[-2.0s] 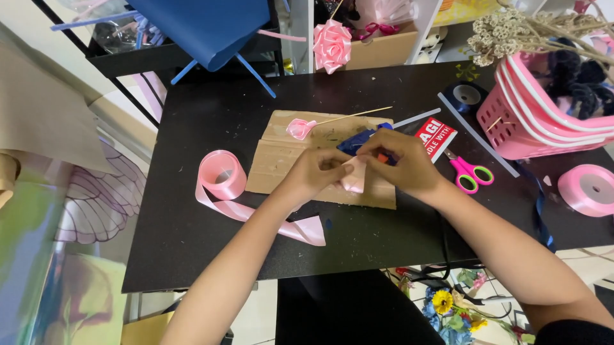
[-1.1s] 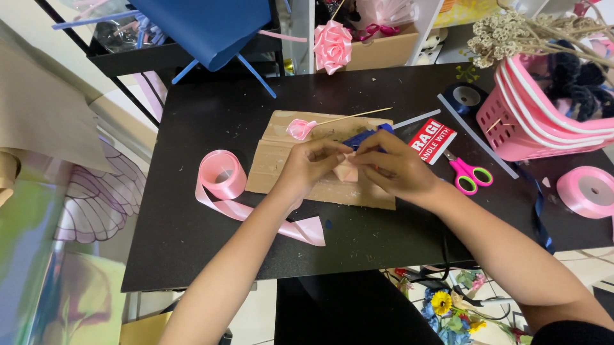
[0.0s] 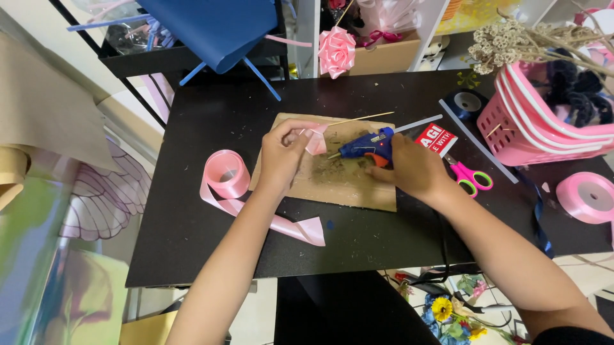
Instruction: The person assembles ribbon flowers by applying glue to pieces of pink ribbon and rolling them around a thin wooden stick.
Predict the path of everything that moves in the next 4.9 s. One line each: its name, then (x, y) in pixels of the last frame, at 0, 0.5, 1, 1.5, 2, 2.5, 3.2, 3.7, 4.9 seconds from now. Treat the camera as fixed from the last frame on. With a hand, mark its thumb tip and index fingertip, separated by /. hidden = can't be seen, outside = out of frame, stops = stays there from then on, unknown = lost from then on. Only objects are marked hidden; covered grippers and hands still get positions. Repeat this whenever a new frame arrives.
small pink ribbon petal: (316, 140) (316, 141) (320, 142) (316, 140) (341, 161) (354, 179) (351, 182) stops
blue hot glue gun: (372, 146) (378, 122) (379, 122) (386, 119) (386, 137) stops
left hand: (309, 134)/(313, 124) (311, 133)/(312, 123) (315, 133)/(316, 124) (311, 133)/(312, 122) (338, 150)/(341, 139) (354, 165)/(359, 158) (347, 170)/(354, 163) (353, 169)/(356, 162) (357, 172)/(361, 158)
right hand: (369, 171)/(396, 153) (375, 152)/(397, 134) (377, 150)/(396, 136) (383, 150)/(403, 136) (381, 142)/(385, 115) (371, 167)/(364, 171) (370, 174)/(362, 176) (368, 176)/(359, 178) (360, 178)/(361, 173)

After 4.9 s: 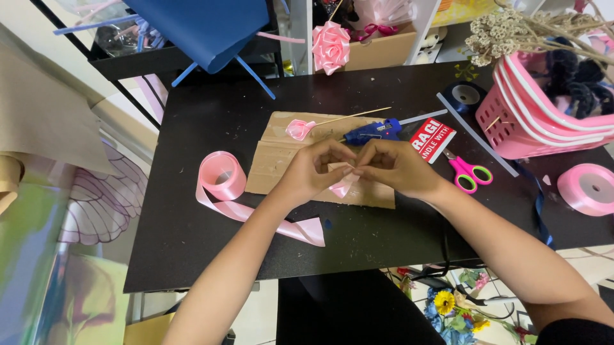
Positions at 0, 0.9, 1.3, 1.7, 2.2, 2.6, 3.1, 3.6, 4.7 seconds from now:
small pink ribbon petal: (342, 180) (345, 171) (344, 170) (344, 164) (358, 137) (352, 139) (349, 135) (325, 117) (331, 121)
left hand: (352, 167)/(355, 154) (350, 172)/(357, 154) (345, 169)/(355, 154) (343, 164)/(351, 148) (361, 165)/(357, 154) (346, 150)/(345, 152) (336, 144)/(329, 137) (311, 129)/(298, 125) (324, 135)/(307, 127)
right hand: (355, 173)/(356, 169) (359, 174)/(356, 170) (357, 168)/(354, 165) (356, 169)/(354, 167) (368, 144)/(373, 149) (355, 153)/(358, 155) (348, 157)/(344, 155) (387, 125)/(384, 117) (483, 90)/(473, 100)

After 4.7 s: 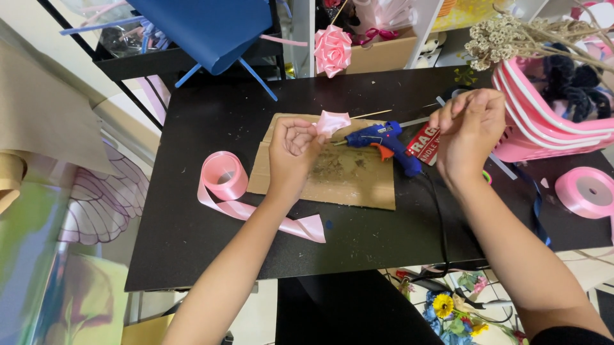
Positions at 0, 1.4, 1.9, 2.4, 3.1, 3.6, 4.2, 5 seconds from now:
small pink ribbon petal: (332, 123) (348, 141) (350, 140) (347, 143) (347, 142) (343, 133) (340, 137) (351, 150)
left hand: (324, 137)/(308, 129) (339, 149)/(325, 133) (345, 153)/(336, 145) (345, 155)/(341, 147) (347, 157)/(340, 144) (335, 146)/(336, 143) (336, 146)/(337, 139) (346, 158)/(346, 151)
right hand: (481, 94)/(472, 103) (360, 153)/(363, 147) (354, 154)/(360, 156) (350, 157)/(350, 156) (351, 160)/(344, 154) (350, 172)/(337, 148) (356, 157)/(358, 140) (354, 163)/(358, 152)

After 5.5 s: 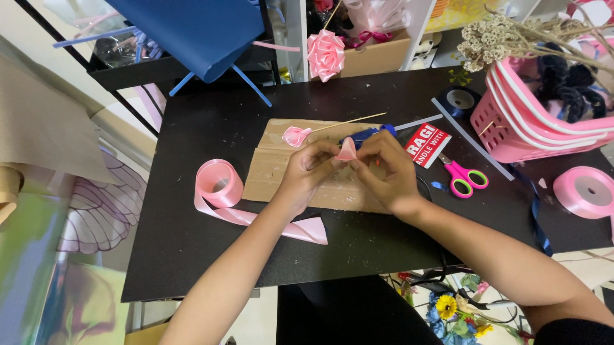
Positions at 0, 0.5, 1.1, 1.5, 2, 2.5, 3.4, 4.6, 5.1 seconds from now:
small pink ribbon petal: (346, 150) (342, 146) (315, 129) (309, 136) (311, 142) (314, 143) (338, 137) (338, 138) (343, 141)
left hand: (341, 159)/(341, 151) (337, 155)/(335, 150) (312, 140)/(315, 133) (305, 147)/(316, 144) (304, 150)/(316, 150) (307, 150)/(319, 151) (326, 149)/(326, 145) (323, 148)/(326, 145) (325, 150)/(331, 148)
right hand: (350, 161)/(354, 157) (348, 162)/(351, 151) (367, 139)/(370, 131) (357, 151)/(359, 143) (353, 160)/(353, 147) (353, 159)/(357, 149) (364, 150)/(360, 168) (347, 163)/(350, 158) (356, 155)/(355, 154)

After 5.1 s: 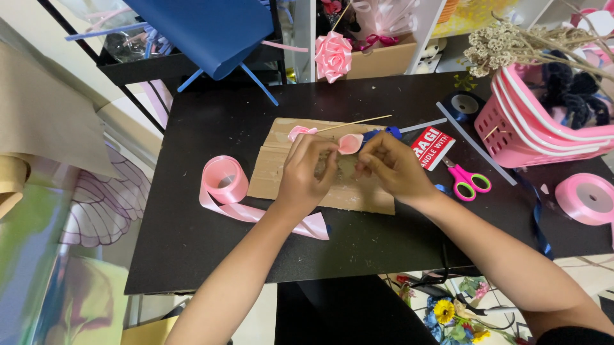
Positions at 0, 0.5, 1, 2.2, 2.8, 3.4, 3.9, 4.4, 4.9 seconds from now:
small pink ribbon petal: (350, 144) (350, 144) (349, 143) (352, 146) (352, 145) (353, 146) (354, 148) (358, 152) (361, 153)
left hand: (332, 152)/(338, 150) (332, 152)/(338, 152) (331, 152)/(338, 150) (335, 152)/(341, 152) (334, 152)/(340, 152) (335, 153)/(340, 153) (337, 155)/(344, 155) (340, 158)/(347, 155) (341, 159)/(350, 156)
right hand: (362, 157)/(360, 157) (365, 153)/(359, 161) (361, 157)/(359, 153) (370, 152)/(370, 156) (363, 152)/(365, 149) (371, 143)/(374, 167) (363, 154)/(367, 135) (355, 163)/(354, 133) (357, 164)/(359, 133)

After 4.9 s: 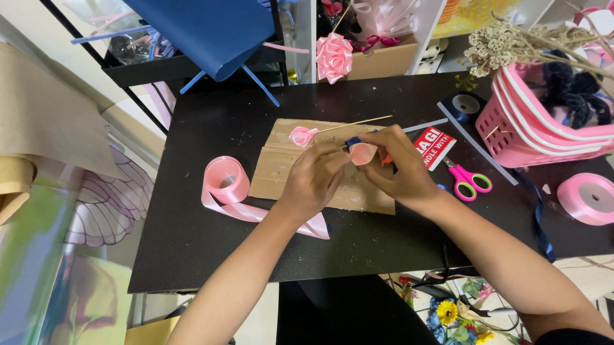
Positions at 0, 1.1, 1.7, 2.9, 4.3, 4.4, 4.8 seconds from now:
small pink ribbon petal: (362, 153) (352, 147) (328, 133) (320, 128) (320, 126) (318, 124) (293, 116)
blue hot glue gun: (376, 145) (376, 145) (373, 140) (372, 126) (383, 122) (392, 114) (366, 134)
left hand: (342, 159)/(351, 157) (334, 154)/(333, 147) (314, 143)/(319, 139) (309, 141)/(312, 136) (309, 139)/(310, 136) (309, 138)/(308, 136) (281, 129)/(252, 126)
right hand: (358, 164)/(360, 134) (362, 163)/(371, 133) (368, 163)/(399, 149) (378, 151)/(397, 136) (380, 149)/(405, 132) (381, 147)/(417, 126) (366, 161)/(384, 143)

